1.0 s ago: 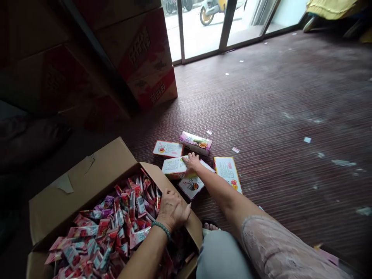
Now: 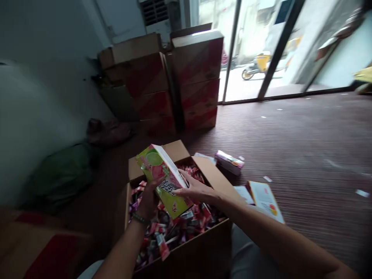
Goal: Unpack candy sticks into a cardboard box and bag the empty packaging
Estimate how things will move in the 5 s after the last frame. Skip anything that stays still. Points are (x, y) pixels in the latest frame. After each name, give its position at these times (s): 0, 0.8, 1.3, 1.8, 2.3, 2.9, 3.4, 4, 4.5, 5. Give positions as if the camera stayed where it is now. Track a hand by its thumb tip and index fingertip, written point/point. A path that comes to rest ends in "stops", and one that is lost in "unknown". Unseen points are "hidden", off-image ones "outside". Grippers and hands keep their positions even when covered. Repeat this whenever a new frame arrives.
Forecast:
green guava candy box: (164, 181) (154, 191) (152, 198) (158, 189) (159, 183) (156, 181) (156, 174) (165, 163) (165, 170) (154, 178)
left hand: (163, 179)/(166, 173) (146, 188)/(152, 185) (145, 176)/(157, 178) (148, 179)/(158, 179) (138, 184)/(147, 180) (131, 183)/(144, 177) (136, 181)/(142, 178) (121, 177)/(136, 169) unknown
right hand: (177, 191)/(174, 172) (158, 184)/(164, 181) (160, 177)/(162, 183) (166, 175)/(171, 179) (176, 167)/(182, 172) (174, 169)/(179, 170) (166, 182)/(173, 164) (184, 157)/(180, 150) (183, 156)/(180, 149) (183, 156)/(170, 156)

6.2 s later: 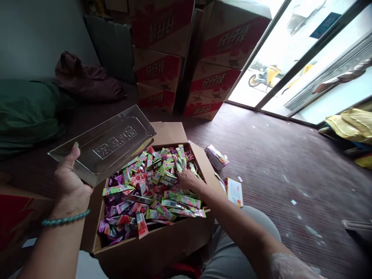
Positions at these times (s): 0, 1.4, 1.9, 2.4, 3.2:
green guava candy box: (106, 145) (246, 159) outside stops
green wrapped candy stick: hidden hidden (215, 171) (215, 171) (204, 153)
left hand: (80, 147)/(75, 142) (215, 172)/(208, 157) (189, 183)/(188, 174) (186, 187)/(184, 179) (185, 189)/(183, 182)
right hand: (174, 189)/(177, 176) (286, 178)/(303, 174) (271, 230)/(271, 222) (217, 176)/(214, 176) (212, 160)/(205, 153)

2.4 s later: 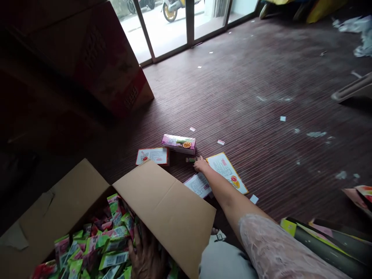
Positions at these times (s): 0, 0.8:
green wrapped candy stick: (191, 160) (104, 233)
right hand: (195, 167)/(194, 166) (123, 238)/(109, 229)

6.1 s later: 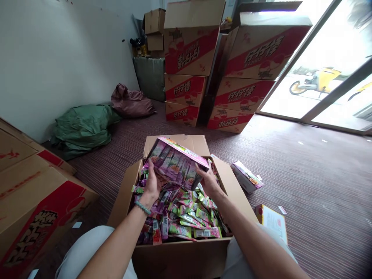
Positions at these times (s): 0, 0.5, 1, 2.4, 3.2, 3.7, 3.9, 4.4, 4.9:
purple passion fruit candy box: (178, 164) (184, 165) (187, 160) (125, 146) (324, 224) outside stops
red-edged white candy box: hidden hidden hidden hidden (228, 163) (228, 163) (228, 163) (222, 164) (270, 206)
right hand: (198, 165)/(200, 156) (213, 158)/(205, 153) (222, 157)/(207, 150) (153, 199)/(155, 180) outside (294, 239)/(293, 226) (239, 178)/(244, 168) (221, 179)/(224, 167) (269, 232)/(279, 216)

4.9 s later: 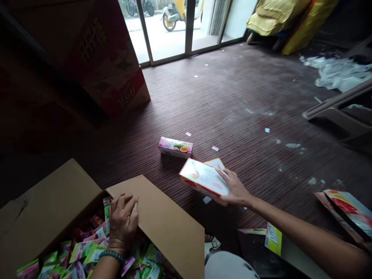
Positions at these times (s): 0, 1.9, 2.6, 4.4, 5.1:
purple passion fruit candy box: (176, 147) hidden outside outside outside
red-edged white candy box: (203, 178) (231, 203) stops

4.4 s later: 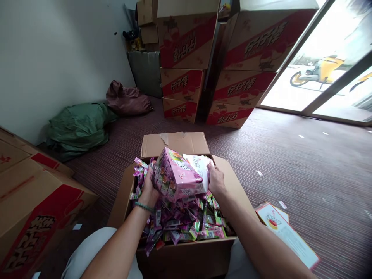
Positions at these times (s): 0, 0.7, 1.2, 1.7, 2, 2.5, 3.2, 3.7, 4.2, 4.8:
purple passion fruit candy box: (179, 174) (173, 167) (178, 166) (187, 156) (190, 153) (188, 153) (159, 140) (125, 132) (108, 139) (112, 140)
left hand: (153, 165)/(161, 162) (153, 161)/(163, 158) (161, 164)/(169, 161) (146, 153)/(159, 145) (145, 153)/(156, 144) (148, 154)/(159, 147) (128, 152)/(140, 147) (99, 150)/(113, 143) (80, 156)/(97, 148) (85, 156)/(101, 147)
right hand: (206, 161)/(210, 167) (197, 168)/(203, 159) (191, 184)/(200, 158) (213, 160)/(205, 153) (218, 157)/(207, 151) (222, 156)/(208, 148) (215, 152)/(204, 146) (167, 185)/(169, 167) (189, 170)/(193, 160) (166, 162)/(171, 148)

